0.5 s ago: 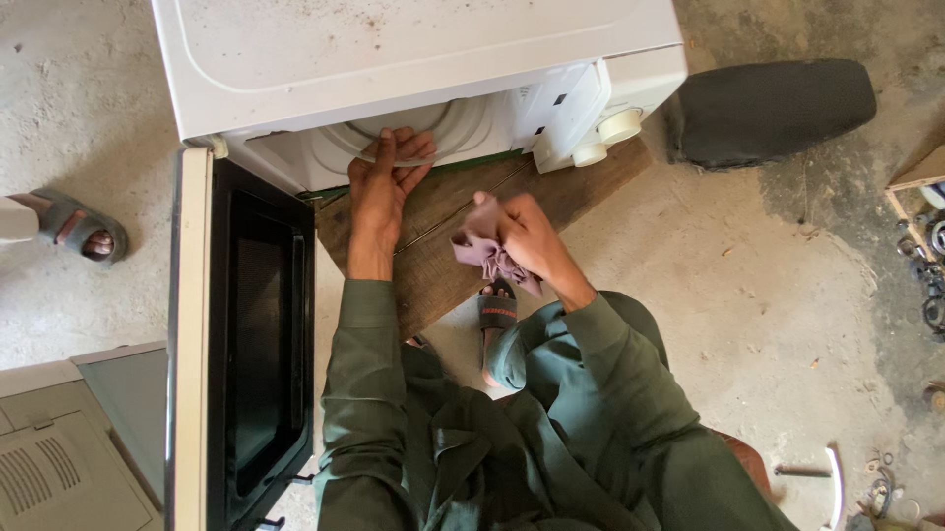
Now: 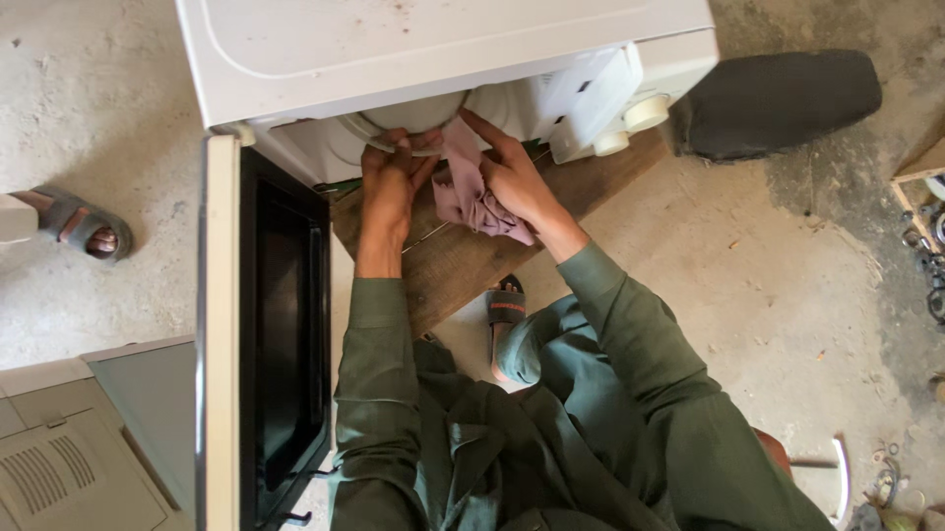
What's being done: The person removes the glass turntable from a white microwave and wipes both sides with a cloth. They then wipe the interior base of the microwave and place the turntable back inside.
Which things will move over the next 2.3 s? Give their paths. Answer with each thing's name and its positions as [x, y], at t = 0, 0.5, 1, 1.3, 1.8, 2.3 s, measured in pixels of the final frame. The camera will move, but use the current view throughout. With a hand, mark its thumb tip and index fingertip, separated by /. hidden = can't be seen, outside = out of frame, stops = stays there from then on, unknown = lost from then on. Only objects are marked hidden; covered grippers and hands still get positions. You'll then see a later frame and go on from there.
pink cloth: [472, 192] [465, 207] [464, 204] [465, 202] [451, 213] [436, 226]
left hand: [403, 140]/[407, 131] [401, 141]/[406, 165] [401, 137]/[411, 174] [408, 143]/[421, 180] [388, 142]/[402, 176] [373, 145]/[367, 161]
right hand: [475, 160]/[467, 111] [454, 164]/[453, 112] [457, 157]/[455, 101] [467, 152]/[460, 94] [454, 167]/[450, 107] [431, 187]/[425, 122]

